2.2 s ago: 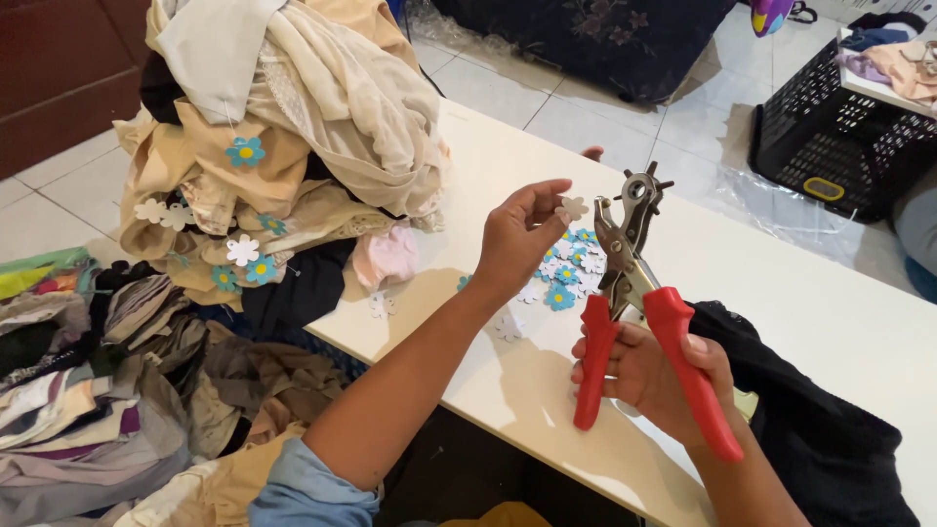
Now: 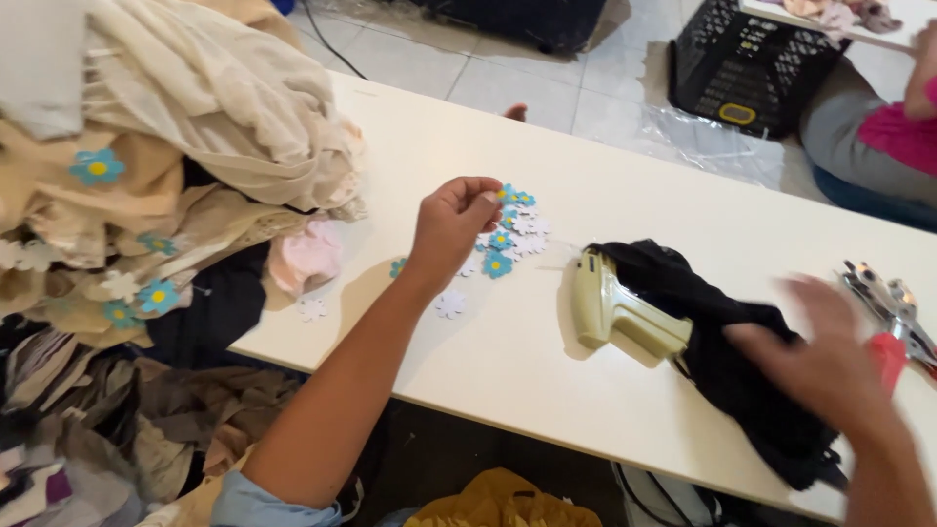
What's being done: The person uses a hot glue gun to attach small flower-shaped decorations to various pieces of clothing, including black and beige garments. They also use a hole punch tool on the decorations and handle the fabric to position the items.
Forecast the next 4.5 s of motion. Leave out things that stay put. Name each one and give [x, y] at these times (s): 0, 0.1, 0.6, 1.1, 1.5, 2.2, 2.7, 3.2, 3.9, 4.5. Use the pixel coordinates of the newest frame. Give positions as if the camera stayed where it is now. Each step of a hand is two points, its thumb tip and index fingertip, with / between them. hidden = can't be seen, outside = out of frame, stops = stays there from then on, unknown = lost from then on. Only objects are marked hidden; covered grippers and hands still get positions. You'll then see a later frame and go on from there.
olive-green glue/tagging gun: [615, 307] [615, 307] [596, 281] [645, 254] [615, 284] [624, 281] [616, 284] [602, 284] [609, 289] [607, 294]
black garment: [725, 351] [725, 351] [725, 351] [744, 353] [712, 361] [722, 354] stops
small blue-and-white paper flower: [505, 195] [508, 195] [520, 218] [521, 205] [524, 212] [534, 221] [530, 225] hidden hidden hidden
left hand: [492, 201]/[500, 192] [493, 204]/[503, 190] [515, 214]/[518, 208] [515, 210]/[516, 201] [522, 215]/[524, 212] [533, 226]/[532, 224] [537, 225]/[537, 223] [541, 231]/[539, 228] [548, 248]/[552, 230] [551, 249]/[550, 232]
right hand: [757, 332]/[793, 292] [679, 347]/[690, 279] [600, 316]/[619, 240] [630, 290]/[641, 210] [597, 300]/[596, 288] [602, 294]/[610, 272] [590, 301]/[605, 259] [575, 307]/[592, 291] [569, 309]/[566, 285] [574, 310]/[573, 297]

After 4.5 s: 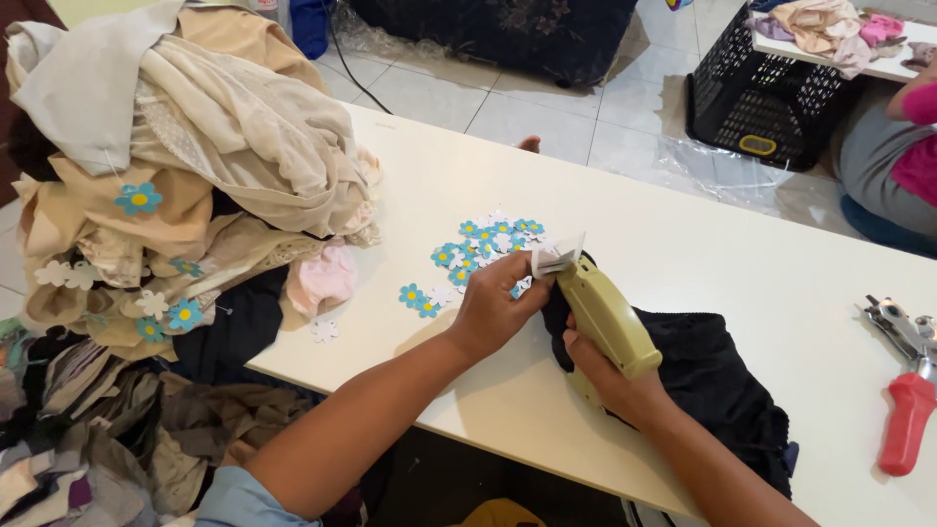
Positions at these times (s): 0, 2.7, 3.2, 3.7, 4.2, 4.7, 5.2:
olive-green glue/tagging gun: [605, 322] hidden [722, 277] stops
black garment: [703, 381] hidden hidden hidden [379, 132] stops
taupe-brown underwear: [252, 417] [256, 440] [258, 432] [311, 485] [577, 381] [636, 388] [628, 439]
left hand: [549, 277]/[549, 261] [297, 456]/[287, 454] [315, 445]/[306, 449] [312, 384]/[326, 374] [557, 261]/[555, 271] [611, 271]/[613, 259] [733, 341]/[745, 287]

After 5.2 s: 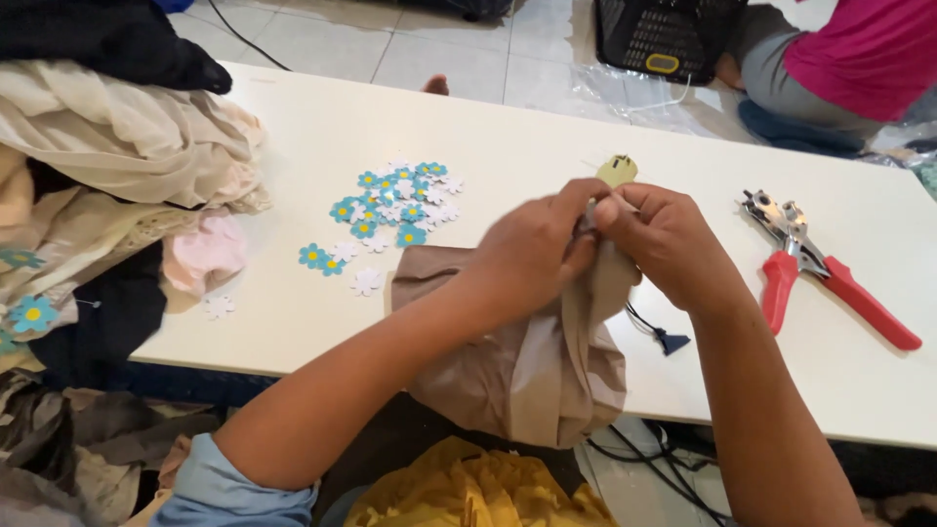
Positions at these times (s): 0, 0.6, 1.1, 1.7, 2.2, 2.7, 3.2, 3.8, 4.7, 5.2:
olive-green glue/tagging gun: [616, 173] [616, 173] [616, 173] [616, 173] [616, 173] [616, 173] [616, 173] [617, 195] [584, 332] [569, 321]
taupe-brown underwear: [527, 351] [555, 273] [558, 328] [565, 325] [566, 342] [557, 289] [611, 260] [575, 301] [584, 318] [587, 323]
left hand: [595, 241]/[599, 188] [444, 110]/[441, 149] [492, 252]/[504, 268] [493, 272]/[511, 273] [532, 337]/[537, 319] [402, 172]/[405, 172] [420, 202]/[440, 188] [467, 261]/[470, 267] stops
right hand: [598, 197]/[596, 232] [727, 281]/[729, 276] [619, 273]/[640, 248] [540, 310]/[549, 308] [555, 319]/[552, 259] [691, 251]/[706, 235] [815, 267]/[834, 250] [627, 229]/[651, 191] [582, 345]/[523, 337] [566, 323]/[510, 328]

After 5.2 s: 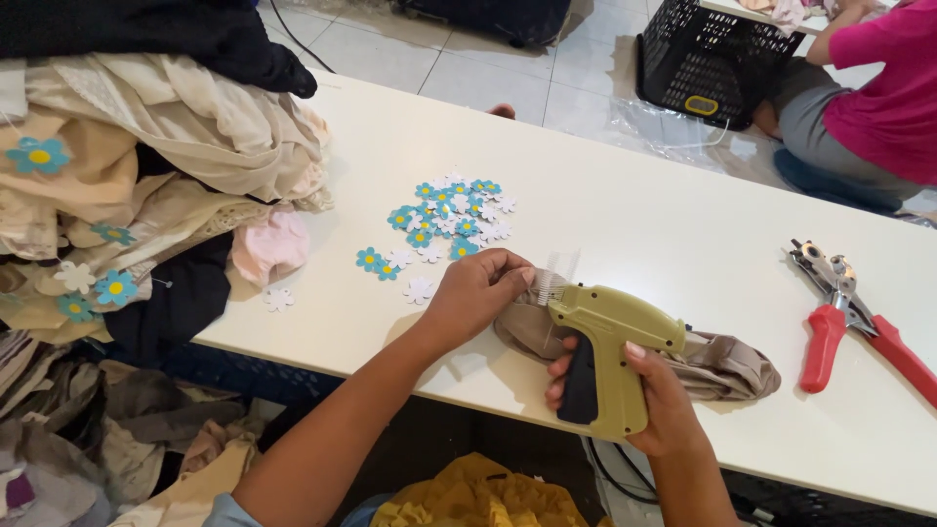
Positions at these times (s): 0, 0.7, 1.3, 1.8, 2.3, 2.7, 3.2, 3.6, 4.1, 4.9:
olive-green glue/tagging gun: [613, 346] [629, 355] [616, 356] [627, 365] [602, 369] [596, 368] [572, 375] [579, 370] [577, 340] [554, 302]
taupe-brown underwear: [644, 348] [684, 354] [674, 357] [649, 331] [652, 331] [648, 328] [648, 327] [653, 329] [658, 317] [636, 292]
small blue-and-white paper flower: hidden hidden hidden hidden [448, 195] [435, 198] [437, 202] [449, 196] [445, 203] [480, 191]
left hand: [527, 273]/[532, 282] [551, 304]/[542, 266] [554, 308]/[561, 288] [469, 269]/[467, 252] [457, 226]/[443, 214] [430, 203]/[443, 201] [416, 205]/[444, 196] [433, 201]/[440, 190] [433, 208]/[444, 190] [466, 191]/[469, 160]
right hand: [626, 346]/[566, 344] [628, 357]/[573, 332] [625, 376]/[580, 337] [592, 368]/[628, 328] [580, 362]/[620, 325] [577, 363]/[619, 314] [585, 365]/[594, 321] [623, 363]/[594, 319] [591, 359]/[587, 301] [550, 343]/[563, 265]

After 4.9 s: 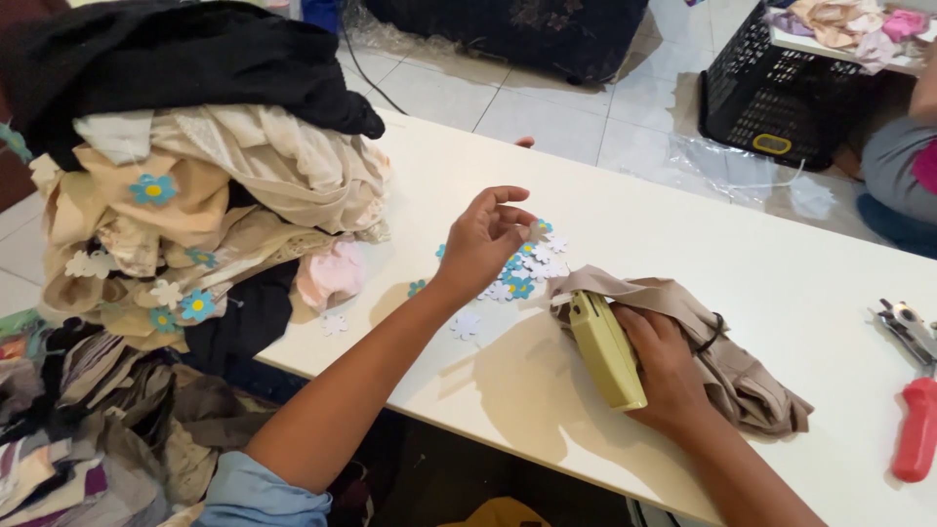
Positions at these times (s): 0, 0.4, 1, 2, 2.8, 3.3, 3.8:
olive-green glue/tagging gun: [606, 348] [685, 328] [675, 327] [680, 326] [691, 331] [750, 334] [796, 282]
taupe-brown underwear: [695, 344] [714, 362] [721, 356] [734, 363] [743, 368] [622, 321] [695, 347]
small blue-and-white paper flower: [536, 231] [623, 237] [622, 249] hidden hidden hidden [614, 314]
left hand: [522, 231]/[527, 201] [607, 235]/[607, 193] [607, 255]/[594, 228] [621, 282]/[619, 259] [609, 279]/[617, 264] [559, 250]/[572, 238] [606, 356]/[629, 294]
right hand: [599, 389]/[617, 309] [638, 357]/[654, 324] [630, 351]/[644, 303] [638, 339]/[634, 304] [644, 340]/[633, 332] [734, 349]/[690, 336] [785, 315]/[839, 297]

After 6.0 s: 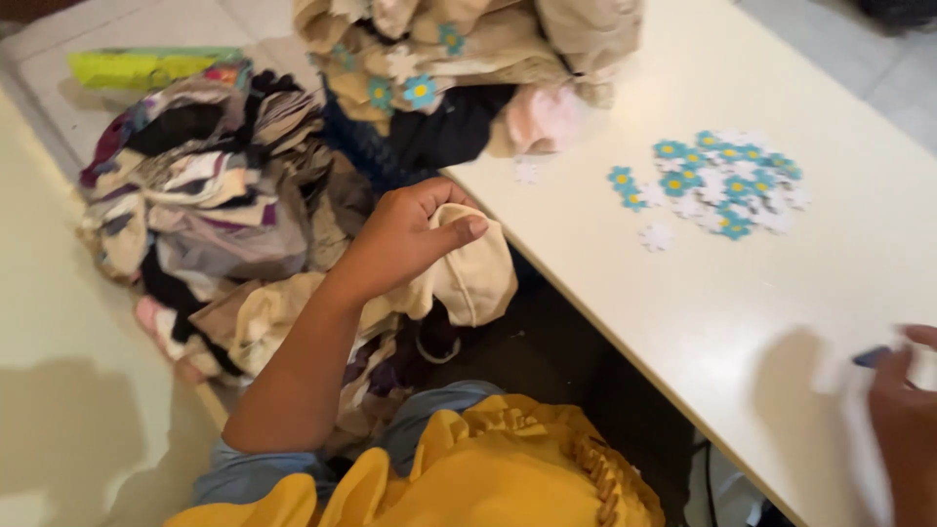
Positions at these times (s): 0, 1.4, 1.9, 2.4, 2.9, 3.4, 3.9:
cream-beige shorts: [447, 278] [869, 486] [914, 478] outside outside outside [918, 438]
left hand: [484, 220]/[477, 224] [743, 460]/[771, 386] [867, 266]/[853, 268] outside outside [736, 361]/[772, 347] [799, 330]/[772, 365]
right hand: [911, 346]/[904, 334] outside outside outside [755, 358]/[743, 321] [806, 442]/[819, 427] [867, 436]/[860, 409]

